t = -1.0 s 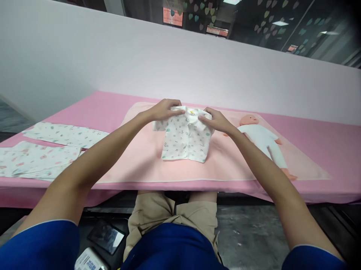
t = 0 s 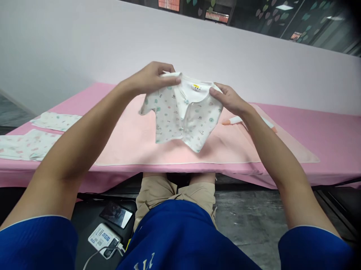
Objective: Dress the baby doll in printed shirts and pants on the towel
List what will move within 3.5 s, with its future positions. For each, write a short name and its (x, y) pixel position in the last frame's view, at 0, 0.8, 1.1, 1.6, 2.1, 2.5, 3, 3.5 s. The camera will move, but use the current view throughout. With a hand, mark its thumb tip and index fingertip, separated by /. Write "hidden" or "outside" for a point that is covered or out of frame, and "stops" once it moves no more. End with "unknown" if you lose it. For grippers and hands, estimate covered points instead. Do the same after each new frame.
left hand: (183, 81)/(174, 85) (183, 83)/(178, 88) (184, 83)/(170, 90) (198, 82)/(186, 96) (201, 83)/(186, 93) (199, 83)/(176, 88) (196, 73)/(184, 86) (209, 82)/(195, 82)
right hand: (209, 87)/(208, 96) (206, 91)/(216, 102) (213, 86)/(223, 99) (200, 83)/(207, 99) (184, 108)/(194, 93) (185, 119)/(188, 119) (184, 115)/(192, 103) (186, 120)/(182, 111)

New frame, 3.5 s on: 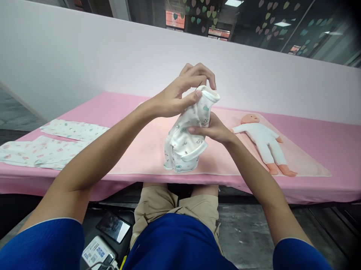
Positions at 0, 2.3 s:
white baby shirt with green print: (189, 131) (71, 127)
left hand: (213, 97)/(199, 95) (82, 118)/(80, 119)
right hand: (189, 132)/(185, 122) (100, 131)/(104, 127)

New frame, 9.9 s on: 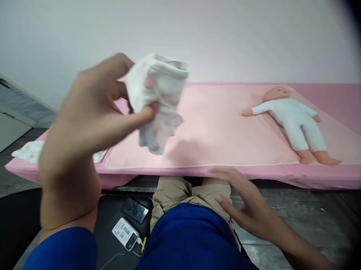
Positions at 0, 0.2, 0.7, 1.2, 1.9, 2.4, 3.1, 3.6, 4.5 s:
white baby shirt with pink print: (158, 101) (229, 126) (230, 152) (190, 133) (196, 126) (193, 119) (193, 119) stops
left hand: (121, 121)/(121, 113) (170, 136)/(167, 140) (219, 130)/(200, 131) (175, 113)/(170, 114) (163, 102)/(158, 104) (164, 101)/(159, 100) (199, 110)/(195, 110) (194, 106)/(190, 107) (191, 108)/(190, 109)
right hand: (217, 198)/(209, 178) (228, 166)/(243, 133) (253, 157)/(258, 142) (225, 117)/(231, 120) (238, 106)/(242, 107) (224, 106)/(225, 103) (206, 130)/(212, 128) (197, 126)/(201, 126) (184, 124)/(190, 127)

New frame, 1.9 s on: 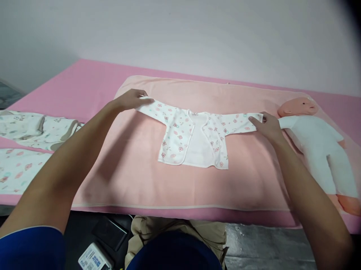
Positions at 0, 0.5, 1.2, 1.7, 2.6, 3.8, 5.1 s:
white baby shirt with pink print: (195, 139) (191, 130) (192, 130) (189, 130) (190, 128) (186, 128) (193, 131)
left hand: (153, 104)/(146, 105) (155, 102)/(148, 99) (200, 118)/(195, 118) (194, 112)/(189, 113) (190, 117)/(188, 117) (165, 109)/(167, 105) (212, 107)/(209, 115)
right hand: (250, 119)/(254, 120) (233, 119)/(235, 114) (206, 149)/(215, 149) (196, 146)/(201, 146) (178, 140)/(186, 144) (148, 144)/(144, 136) (231, 138)/(235, 144)

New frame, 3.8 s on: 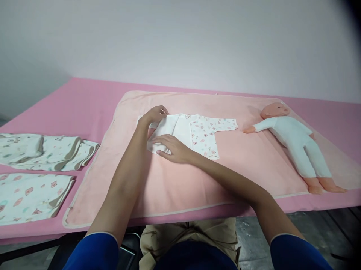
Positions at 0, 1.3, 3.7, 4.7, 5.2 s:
white baby shirt with pink print: (186, 135) (193, 137) (192, 133) stops
left hand: (166, 119)/(167, 115) (208, 114)/(206, 122) (287, 262)/(279, 248) (263, 135)/(263, 127) (249, 131)/(246, 125)
right hand: (157, 152)/(152, 145) (229, 139)/(233, 144) unknown

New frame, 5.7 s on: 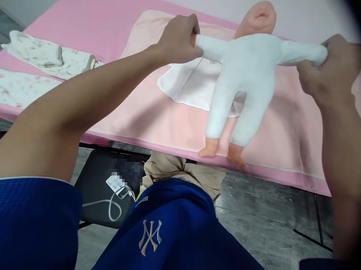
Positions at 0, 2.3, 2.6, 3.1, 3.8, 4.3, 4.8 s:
white baby shirt with pink print: (195, 83) (199, 84) (192, 80) (192, 81) (183, 60) (225, 92) (229, 91)
baby doll with white body: (249, 67) hidden (224, 86) (221, 85) (207, 84) (200, 80) (198, 84)
left hand: (203, 55)/(199, 35) (188, 61)/(185, 65) (188, 50)/(185, 56) (191, 44)/(188, 55) (239, 55)/(234, 48) (247, 54)/(234, 60) (242, 74)/(233, 71)

